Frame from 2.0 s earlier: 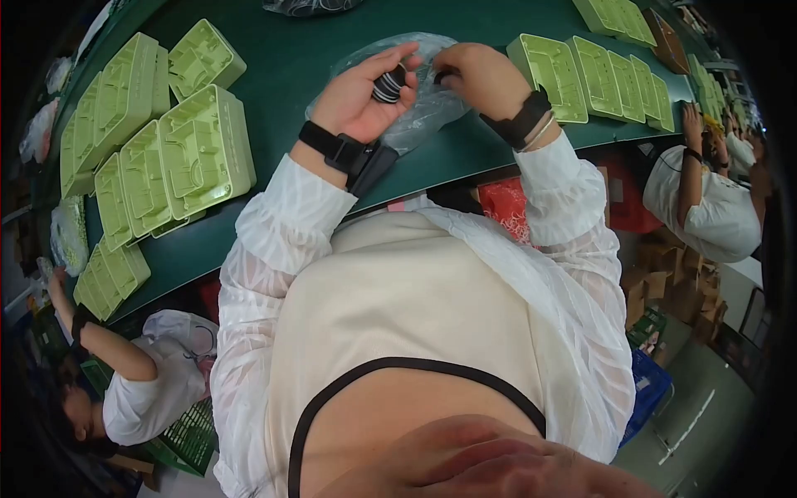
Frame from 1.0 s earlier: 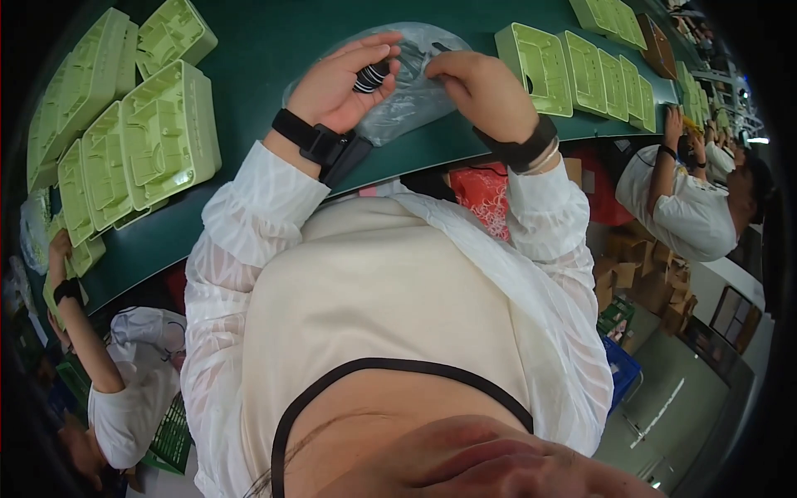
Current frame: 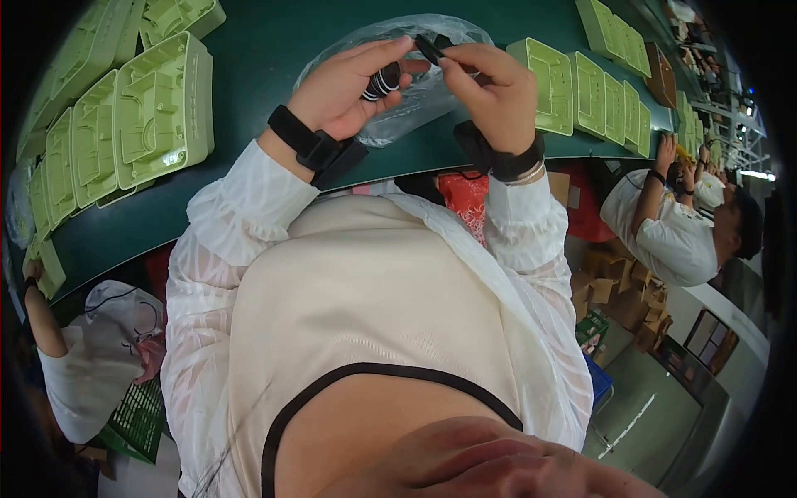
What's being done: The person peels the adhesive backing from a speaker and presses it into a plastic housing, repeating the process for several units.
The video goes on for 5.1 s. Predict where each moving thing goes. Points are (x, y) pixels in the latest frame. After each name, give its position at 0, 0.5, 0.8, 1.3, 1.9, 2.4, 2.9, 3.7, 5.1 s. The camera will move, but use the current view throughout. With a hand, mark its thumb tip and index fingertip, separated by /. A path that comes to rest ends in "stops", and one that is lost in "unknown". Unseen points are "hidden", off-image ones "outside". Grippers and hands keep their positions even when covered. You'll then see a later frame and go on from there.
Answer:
clear plastic bag: (401, 77) (401, 77) (401, 77) (401, 77) (401, 77) (398, 61) (374, 69) (336, 53) (336, 53)
stack of black round speakers: (381, 82) (374, 88) (368, 91) (365, 93) (350, 107) (364, 84) (329, 106) (336, 106) (349, 143)
black round speaker: hidden hidden hidden (444, 45) (444, 45) (444, 45) (441, 41) (346, 86) (362, 132)
black round speaker: (428, 50) (428, 51) (397, 66) (393, 81) hidden hidden hidden hidden hidden
left hand: (403, 45)/(413, 50) (385, 52)/(401, 54) (387, 56)/(402, 51) (362, 54)/(384, 52) (368, 69)/(388, 63) (403, 79)/(400, 70) (351, 74)/(356, 67) (356, 83)/(381, 71) (357, 106)/(380, 107)
right hand: (446, 67)/(444, 55) (439, 71)/(438, 53) (425, 71)/(426, 44) (405, 98)/(394, 73) (460, 80)/(449, 59) (452, 54)/(451, 38) (444, 56)/(446, 43) (402, 58)/(400, 45) (374, 137)/(365, 106)

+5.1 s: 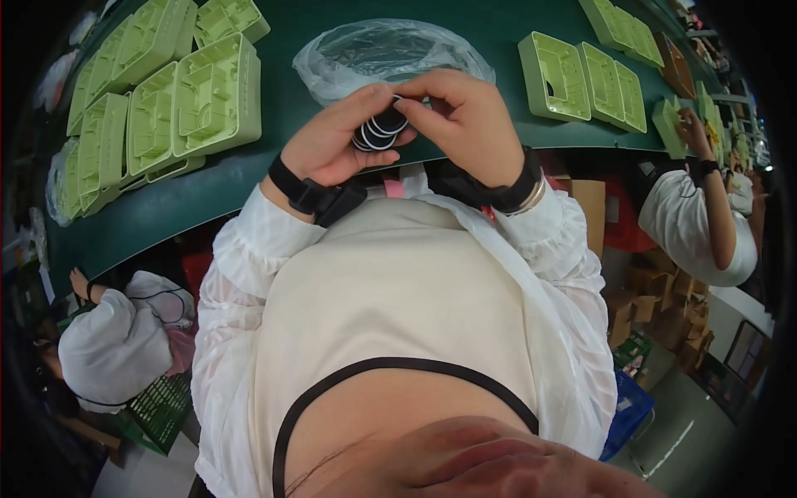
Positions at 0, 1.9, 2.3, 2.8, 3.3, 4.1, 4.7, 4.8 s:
stack of black round speakers: (380, 126) (167, 207) hidden hidden hidden (360, 194) stops
black round speaker: (390, 116) hidden hidden hidden hidden (369, 183) (371, 182) (380, 168)
green plastic housing: (217, 95) (217, 95) (212, 99) (363, 91) (428, 90) (409, 100) stops
green plastic housing: (153, 117) (153, 117) (153, 126) (260, 106) (342, 102) stops
left hand: (383, 92)/(405, 96) (185, 186)/(171, 169) (170, 171)/(163, 154) (270, 181)/(278, 148) (360, 170)/(369, 145) (334, 143)/(385, 150) (346, 139)/(379, 148) (352, 136)/(384, 146)
right hand: (400, 117)/(391, 93) (371, 161)/(350, 119) (249, 141)/(237, 125) (403, 165)/(398, 151) (462, 143)/(458, 132) (384, 177)/(368, 158) (391, 163)/(383, 155) (392, 159)/(390, 146)

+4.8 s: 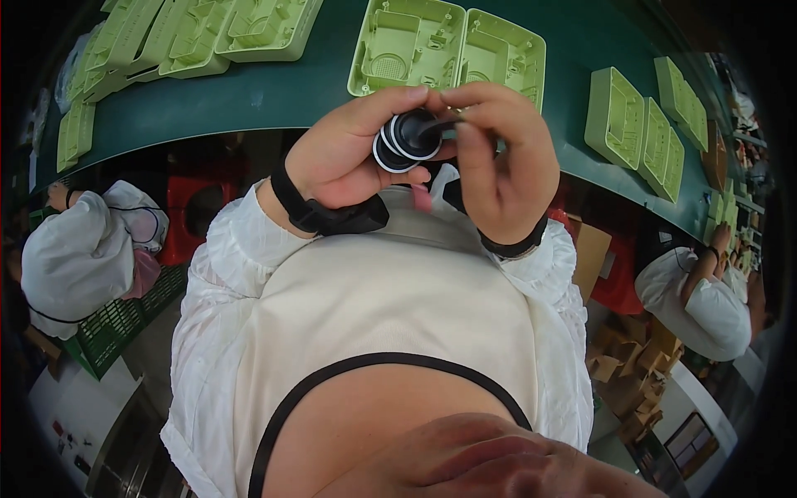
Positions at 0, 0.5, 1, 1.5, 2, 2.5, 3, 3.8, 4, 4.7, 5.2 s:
stack of black round speakers: (401, 144) (389, 128) (384, 131) (385, 132) (390, 128) (429, 155) (449, 171) (417, 129) hidden hidden hidden
black round speaker: (438, 126) (465, 114) (457, 115) (435, 106) (437, 113) (478, 156) (503, 195) (531, 92) (504, 79) (480, 85) (479, 84)
white adhesive backing ring: hidden (464, 114) (456, 115) (434, 107) (439, 116) (478, 163) hidden hidden hidden hidden hidden
left hand: (414, 82)/(443, 108) (434, 133)/(439, 127) (423, 123)/(431, 125) (424, 124)/(429, 124) (426, 129)/(426, 124) (455, 166)/(452, 158) (467, 193)/(472, 192) (454, 151)/(472, 137) (412, 98)/(450, 74) (410, 92)/(455, 69) (411, 91)/(454, 67)
right hand: (454, 122)/(462, 105) (475, 107)/(488, 92) (470, 125)/(480, 100) (454, 138)/(450, 117) (454, 141)/(452, 125) (493, 161)/(496, 153) (568, 253)/(570, 251) (538, 117)/(549, 91) (525, 83)/(519, 79) (494, 83)/(491, 82) (492, 82)/(491, 83)

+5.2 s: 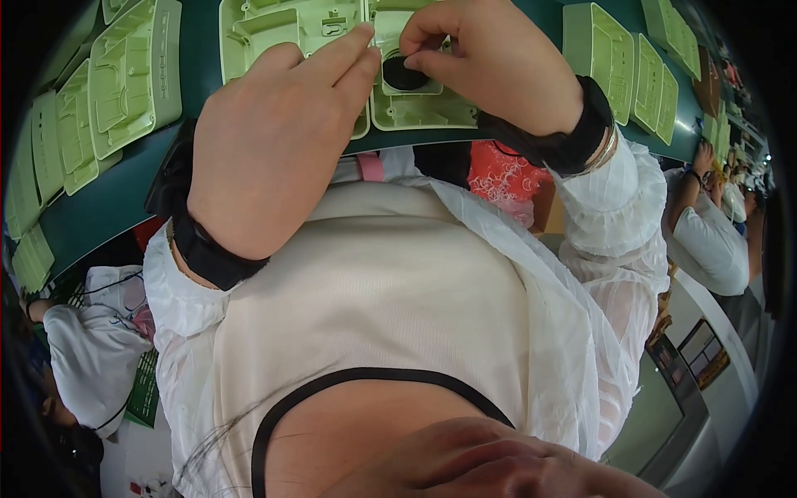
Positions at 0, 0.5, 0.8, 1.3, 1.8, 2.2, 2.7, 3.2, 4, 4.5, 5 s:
stack of black round speakers: hidden hidden hidden hidden hidden hidden hidden hidden (172, 178) (244, 185) (248, 193)
green plastic housing: (426, 68) (426, 68) (426, 68) (426, 68) (426, 68) (426, 68) (426, 68) (432, 45) (610, 80) (663, 125) (663, 125)
left hand: (317, 105)/(366, 55) (319, 106)/(367, 56) (320, 107)/(368, 57) (320, 108)/(368, 55) (326, 108)/(375, 58) (322, 106)/(375, 57) (320, 108)/(371, 56) (326, 113)/(371, 58) (209, 155)/(209, 110) (151, 146)/(278, 96) (189, 141)/(265, 113)
right hand: (424, 58)/(424, 57) (427, 67)/(431, 69) (428, 65)/(436, 64) (423, 66)/(428, 66) (449, 82)/(458, 39) (394, 139)/(408, 55) (399, 140)/(407, 64) (422, 137)/(411, 93) (602, 128)/(607, 100) (552, 82)/(562, 47) (270, 187)/(236, 183)

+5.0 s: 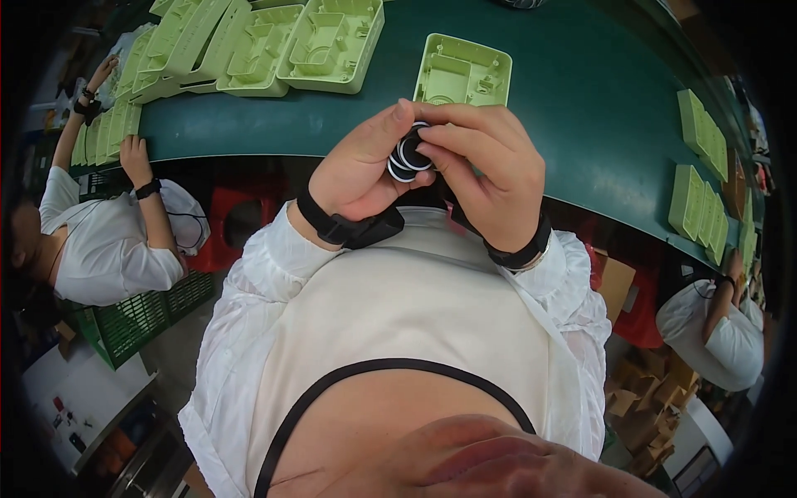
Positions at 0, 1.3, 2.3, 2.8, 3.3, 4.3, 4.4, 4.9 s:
stack of black round speakers: (406, 157) (396, 164) (441, 192) (464, 212) (468, 232) hidden hidden hidden
black round speaker: (417, 147) (447, 152) (490, 196) (501, 224) (514, 212) (476, 134) stops
white adhesive backing ring: hidden (446, 152) (498, 196) hidden hidden hidden hidden hidden
left hand: (398, 96)/(437, 115) (428, 162)/(431, 164) (462, 204)/(461, 196) (481, 224)/(483, 221) (493, 209)/(496, 212) (427, 160)/(457, 124) stops
right hand: (432, 154)/(425, 131) (465, 143)/(467, 123) (517, 204)/(516, 199) (595, 283)/(598, 286) (531, 231)/(540, 220) (485, 126)/(487, 118) (484, 125)/(486, 118) (489, 118)/(495, 125)

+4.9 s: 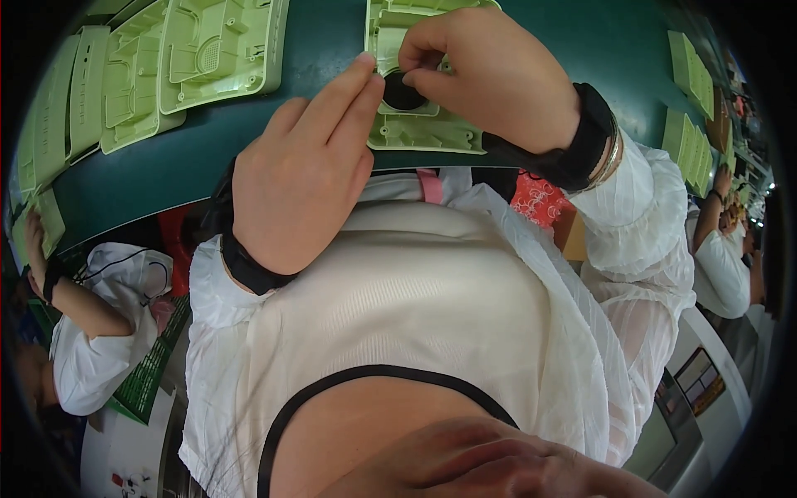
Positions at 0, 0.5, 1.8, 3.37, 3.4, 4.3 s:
stack of black round speakers: hidden hidden hidden (256, 137) (255, 136) (40, 214)
green plastic housing: (427, 77) (427, 77) (427, 77) (680, 155) (678, 151) (693, 163)
green plastic housing: (223, 49) (223, 49) (223, 49) (339, 5) (338, 6) (460, 24)
green plastic housing: (136, 81) (136, 81) (136, 81) (190, 37) (188, 40) (316, 27)
left hand: (345, 143)/(375, 82) (339, 139)/(380, 85) (365, 145)/(398, 85) (253, 134)/(261, 61) (260, 131)/(271, 59) unknown
right hand: (422, 68)/(431, 75) (429, 83)/(438, 84) (428, 161)/(409, 94) (665, 174)/(673, 154) (665, 174)/(674, 154) (392, 116)/(387, 55)

